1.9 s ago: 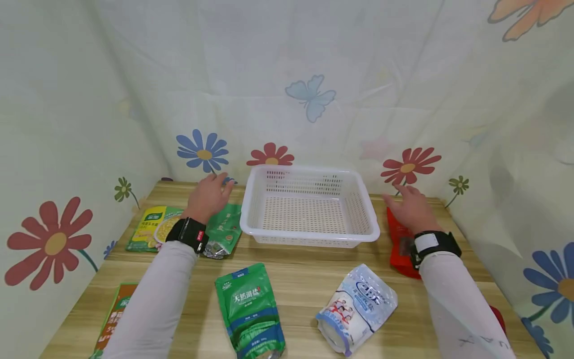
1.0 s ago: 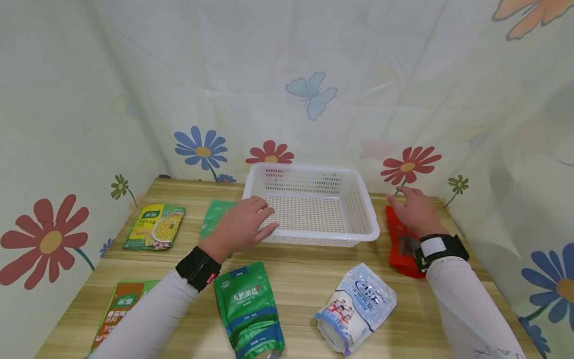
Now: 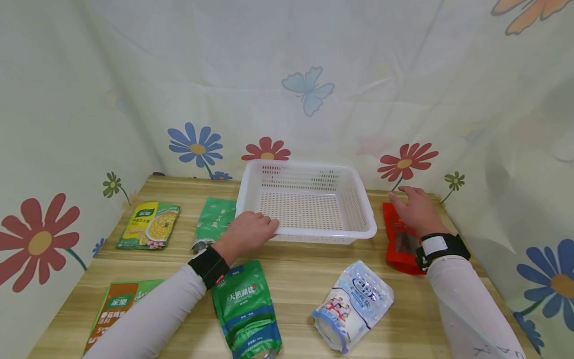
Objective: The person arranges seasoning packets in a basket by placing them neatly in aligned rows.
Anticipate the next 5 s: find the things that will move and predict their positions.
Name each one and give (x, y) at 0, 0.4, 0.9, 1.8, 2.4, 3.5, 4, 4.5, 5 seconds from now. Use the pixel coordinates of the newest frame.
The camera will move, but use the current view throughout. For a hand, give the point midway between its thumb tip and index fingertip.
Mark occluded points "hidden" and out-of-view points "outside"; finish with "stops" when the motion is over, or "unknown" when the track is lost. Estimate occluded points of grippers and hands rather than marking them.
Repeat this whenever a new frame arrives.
red seasoning pouch with clear window: (402, 240) (402, 240) (403, 238) (401, 236) (417, 214) (409, 168) (394, 164) (375, 165) (359, 168)
right hand: (395, 192) (400, 197) (414, 220) (410, 228) (418, 209) (404, 163) (391, 156) (376, 155) (362, 159)

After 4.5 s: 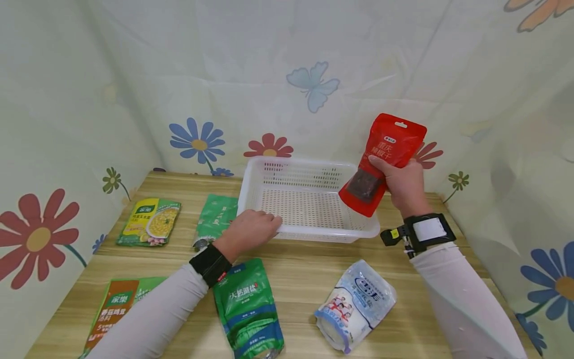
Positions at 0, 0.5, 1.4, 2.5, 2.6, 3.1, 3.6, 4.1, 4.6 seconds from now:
red seasoning pouch with clear window: (382, 164) (366, 166) (354, 175) (350, 182) stops
right hand: (382, 154) (367, 158) (358, 170) (352, 179) (350, 179) (350, 180) (350, 180) (351, 180) (353, 176)

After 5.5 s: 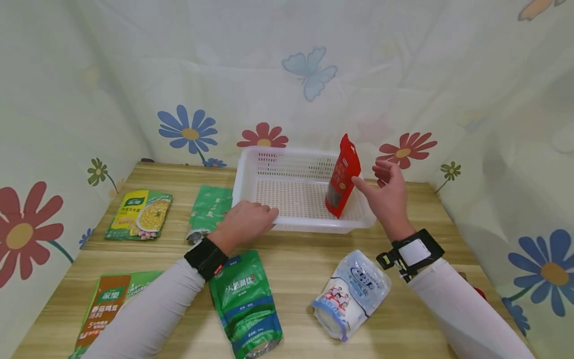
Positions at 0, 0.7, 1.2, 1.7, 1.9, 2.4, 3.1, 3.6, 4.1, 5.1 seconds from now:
white and blue salt pouch: (352, 295) (352, 295) (352, 295) (352, 295) (352, 295) (352, 295) (351, 294) (344, 289) (339, 287) (330, 289)
right hand: (368, 169) (362, 221) (353, 274) (361, 294) (363, 296) (357, 293) (347, 287) (354, 282) (349, 289) (341, 295)

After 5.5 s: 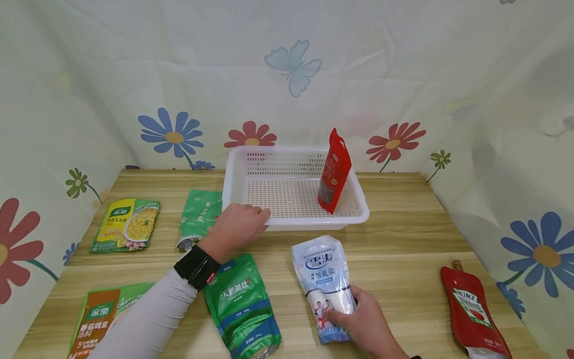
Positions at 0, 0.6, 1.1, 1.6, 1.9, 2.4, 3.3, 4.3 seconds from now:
white and blue salt pouch: (325, 288) (329, 287) (333, 278) (335, 258) (335, 250) (330, 242) (319, 230) (313, 228)
left hand: (270, 220) (270, 221) (270, 221) (270, 222) (271, 221) (277, 227) (307, 185) (308, 187)
right hand: (333, 298) (332, 295) (330, 289) (332, 268) (331, 259) (327, 251) (315, 240) (321, 230)

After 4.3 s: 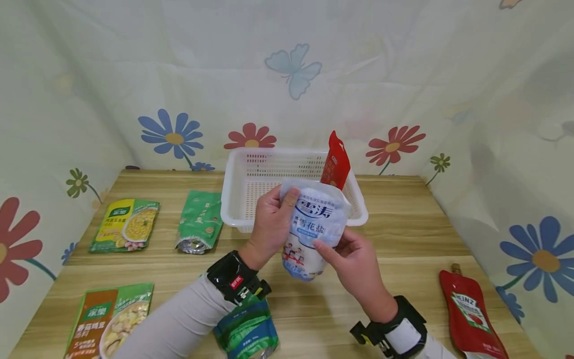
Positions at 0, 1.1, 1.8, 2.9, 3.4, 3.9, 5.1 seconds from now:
white and blue salt pouch: (311, 229) (311, 224) (315, 184) (307, 175) (311, 179) stops
left hand: (306, 188) (304, 186) (282, 197) (274, 226) stops
right hand: (320, 232) (319, 196) (323, 157) (316, 150) (317, 156) (318, 166) (321, 165)

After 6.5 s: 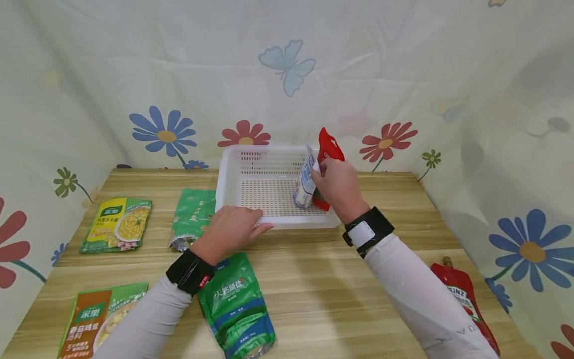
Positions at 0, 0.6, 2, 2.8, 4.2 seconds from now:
right hand: (318, 174) (324, 178) (309, 218) (311, 224) (262, 288)

